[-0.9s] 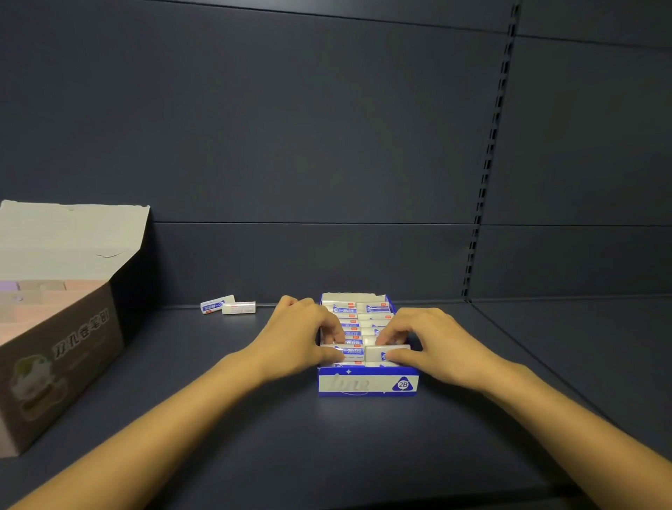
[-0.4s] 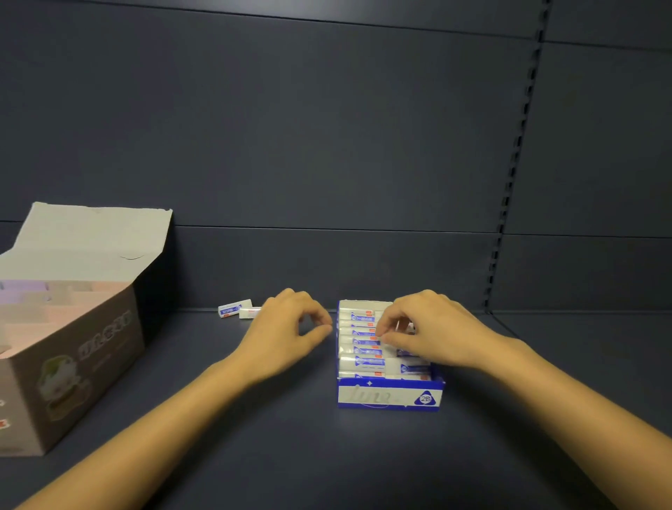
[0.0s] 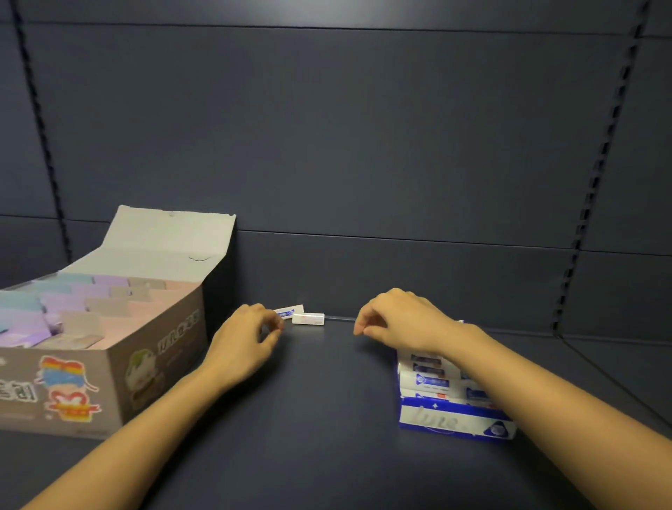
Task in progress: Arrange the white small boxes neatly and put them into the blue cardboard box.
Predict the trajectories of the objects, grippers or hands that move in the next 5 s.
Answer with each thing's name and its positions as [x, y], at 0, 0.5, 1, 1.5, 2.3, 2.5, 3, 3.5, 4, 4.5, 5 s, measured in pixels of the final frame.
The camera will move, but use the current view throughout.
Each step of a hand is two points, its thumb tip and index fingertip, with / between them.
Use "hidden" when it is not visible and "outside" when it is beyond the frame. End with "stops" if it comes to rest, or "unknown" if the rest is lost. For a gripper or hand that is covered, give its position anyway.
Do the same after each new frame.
blue cardboard box: [449, 387] [449, 387] [449, 387] [449, 387] [449, 387] [449, 387] [449, 387] [449, 387] [449, 387] [449, 387] [389, 369]
small white eraser box: [289, 312] [289, 312] [286, 312] [290, 313] [392, 337] [425, 359] [422, 387] [421, 385] [422, 389] stops
small white eraser box: [309, 319] [306, 318] [316, 327] [355, 316] [460, 338] [486, 348] [487, 372] [475, 393] [470, 399] stops
left hand: [281, 325]/[284, 324] [263, 316]/[268, 305] [272, 320]/[273, 305] [292, 308]/[288, 300] [406, 353]/[399, 337] [442, 367]/[432, 353] [441, 390]/[438, 381] [432, 388]/[435, 374] [430, 388]/[435, 374] [400, 347]/[406, 334] [355, 347]/[377, 342]
right hand: [364, 324]/[351, 329] [311, 312]/[309, 308] [312, 338]/[314, 322] [340, 329]/[347, 316] [446, 340]/[465, 357] [468, 350]/[483, 367] [477, 378]/[455, 360] [473, 395]/[466, 378] [471, 394]/[463, 381] [503, 370]/[487, 355] [427, 352]/[408, 350]

